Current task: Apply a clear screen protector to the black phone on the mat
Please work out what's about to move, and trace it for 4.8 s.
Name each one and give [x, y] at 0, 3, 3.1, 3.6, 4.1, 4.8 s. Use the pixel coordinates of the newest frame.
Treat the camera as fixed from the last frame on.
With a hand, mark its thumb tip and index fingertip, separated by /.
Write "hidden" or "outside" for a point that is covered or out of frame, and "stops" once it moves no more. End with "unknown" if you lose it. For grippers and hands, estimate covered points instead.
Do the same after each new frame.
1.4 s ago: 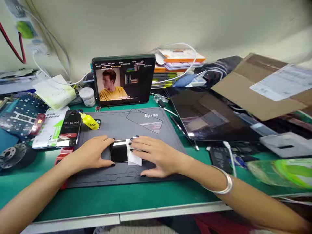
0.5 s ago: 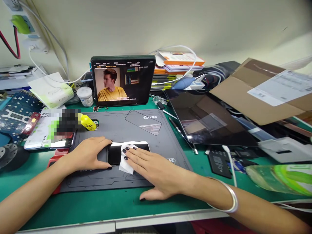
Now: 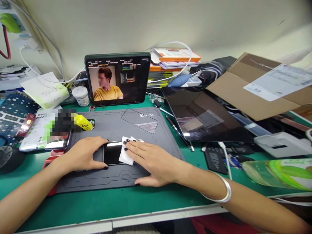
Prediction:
white cleaning wipe: [127, 151] hidden hidden [168, 142] [166, 144] [166, 144]
clear screen protector: [140, 121] [140, 121] [140, 121] [140, 121] [140, 121] [145, 116]

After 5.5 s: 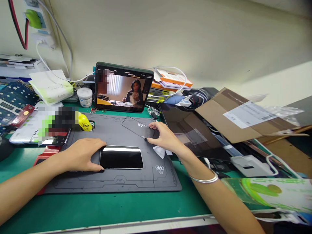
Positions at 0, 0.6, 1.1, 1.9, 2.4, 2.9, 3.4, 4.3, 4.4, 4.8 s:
clear screen protector: [138, 128] [130, 140] [123, 156] [124, 155] [124, 156] stops
right hand: [149, 138]/[149, 127] [147, 151]/[142, 134] [144, 164]/[135, 149] [143, 164]/[135, 151] [140, 167]/[132, 151] [140, 167]/[131, 152] [139, 167]/[131, 153] [138, 168]/[131, 155] stops

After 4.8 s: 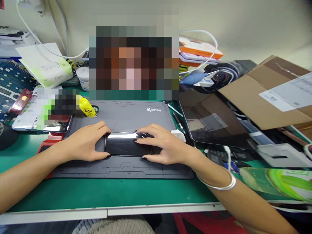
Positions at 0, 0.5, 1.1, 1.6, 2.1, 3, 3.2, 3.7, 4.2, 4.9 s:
smartphone with lit display: [60, 114] [60, 114] [60, 114] [60, 114] [60, 114] [60, 110] [60, 110] [60, 111] [60, 111] [50, 107]
left hand: [108, 153]/[109, 135] [108, 152]/[109, 135] [108, 152]/[109, 135] [108, 152]/[108, 135] [27, 91]/[40, 70] [69, 104]/[49, 97] [74, 110]/[53, 101] [73, 110]/[55, 103] [73, 111]/[55, 103] [63, 102]/[44, 93]

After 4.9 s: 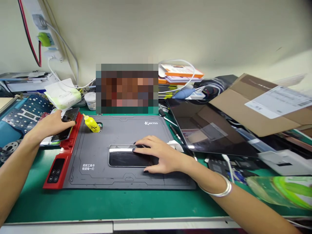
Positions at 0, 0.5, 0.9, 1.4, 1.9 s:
smartphone with lit display: [66, 125] [67, 128] [123, 118] [130, 121] [132, 124]
left hand: [76, 120]/[62, 114] [74, 129]/[63, 104] [131, 123]/[107, 99] [125, 126]/[127, 113] [132, 139]/[133, 127]
right hand: [145, 170]/[135, 152] [147, 167]/[136, 142] [133, 130]/[122, 123] [133, 142]/[130, 120] [139, 142]/[133, 123]

